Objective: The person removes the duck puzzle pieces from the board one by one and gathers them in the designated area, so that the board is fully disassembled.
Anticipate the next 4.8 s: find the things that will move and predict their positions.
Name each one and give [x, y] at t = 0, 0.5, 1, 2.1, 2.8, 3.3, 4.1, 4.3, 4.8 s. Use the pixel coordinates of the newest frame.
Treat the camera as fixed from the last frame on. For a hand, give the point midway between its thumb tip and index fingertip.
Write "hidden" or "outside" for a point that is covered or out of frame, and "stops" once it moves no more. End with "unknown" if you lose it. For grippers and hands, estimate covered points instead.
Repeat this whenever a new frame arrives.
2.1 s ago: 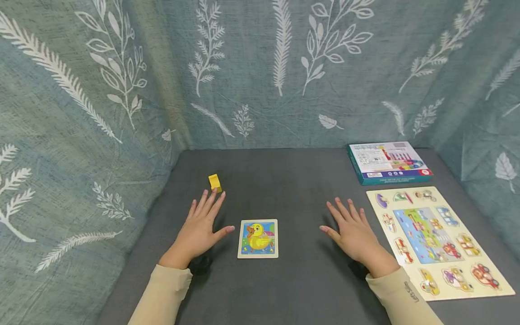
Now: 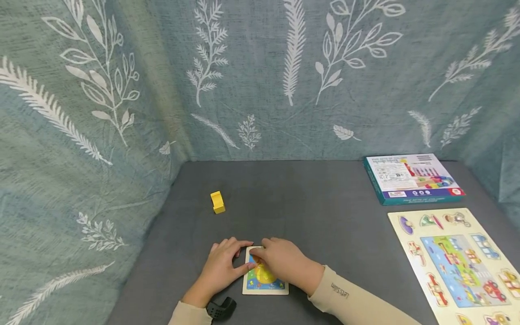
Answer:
blue corner puzzle piece with orange beak: [253, 259] [253, 257] [254, 255] [288, 224] stops
yellow and blue duck head puzzle piece: [267, 256] [267, 256] [267, 256] [267, 256] [263, 258] [265, 252] [310, 223] stops
right hand: [246, 256] [242, 252] [241, 251] [277, 219] [248, 258] [250, 249] [288, 227] [268, 244] [261, 256]

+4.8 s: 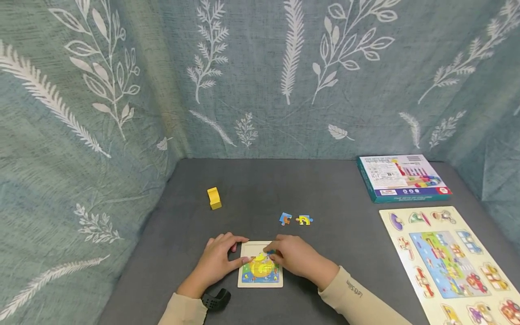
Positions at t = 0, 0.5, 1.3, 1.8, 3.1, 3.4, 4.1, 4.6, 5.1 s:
blue and green corner puzzle piece: [272, 252] [273, 250] [302, 221] [327, 219] stops
blue, orange and yellow edge puzzle piece: [249, 265] [249, 265] [249, 265] [249, 265] [249, 265] [243, 265] [242, 265] [271, 236] [287, 244]
right hand: [257, 252] [257, 249] [284, 221] [308, 215] [238, 257] [234, 260] [229, 263] [257, 235] [274, 242]

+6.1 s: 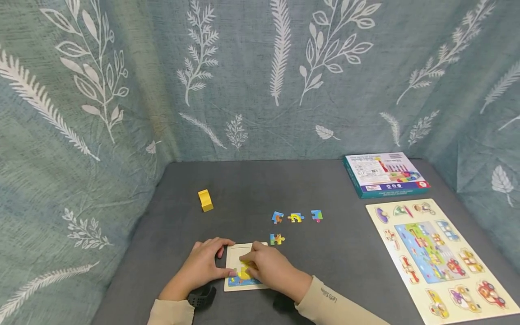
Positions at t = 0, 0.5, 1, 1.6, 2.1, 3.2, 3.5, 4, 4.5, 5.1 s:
yellow cross-shaped puzzle piece: [245, 265] [247, 260] [247, 260] [299, 237] stops
pink and yellow duck tail puzzle piece: [259, 265] [259, 265] [259, 265] [259, 265] [259, 265] [258, 264] [258, 264] [258, 262] [304, 226] [321, 236]
right hand: [234, 262] [234, 264] [236, 258] [286, 236] [261, 245] [248, 259] [249, 260] [246, 258] [288, 227] [307, 234]

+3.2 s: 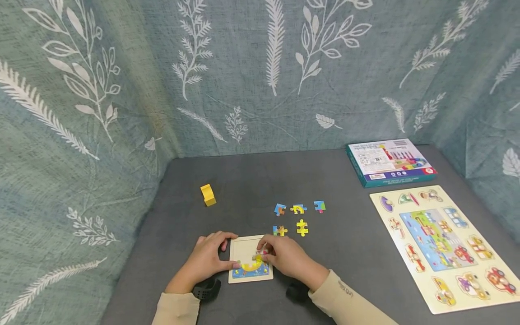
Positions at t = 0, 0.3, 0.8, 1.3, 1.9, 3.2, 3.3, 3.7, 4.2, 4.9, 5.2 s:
pink and yellow duck tail puzzle piece: [260, 256] [260, 257] [260, 255] [305, 218] [323, 228] stops
blue, green and yellow corner puzzle piece: [238, 273] [238, 273] [238, 273] [238, 273] [238, 273] [238, 271] [238, 272] [238, 271] [237, 271] [239, 266] [272, 243]
right hand: [250, 252] [250, 253] [248, 251] [288, 220] [309, 226] [226, 268] [225, 269] [226, 270] [226, 267] [230, 259] [258, 243]

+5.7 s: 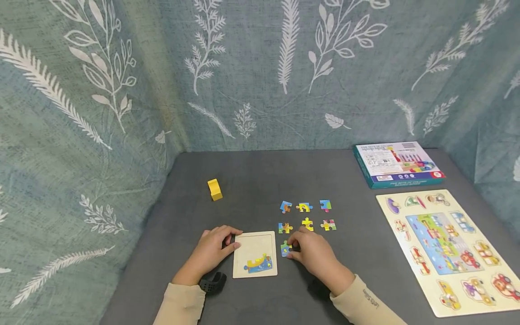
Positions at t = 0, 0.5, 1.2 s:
right hand: [276, 249] [246, 257] [245, 261]

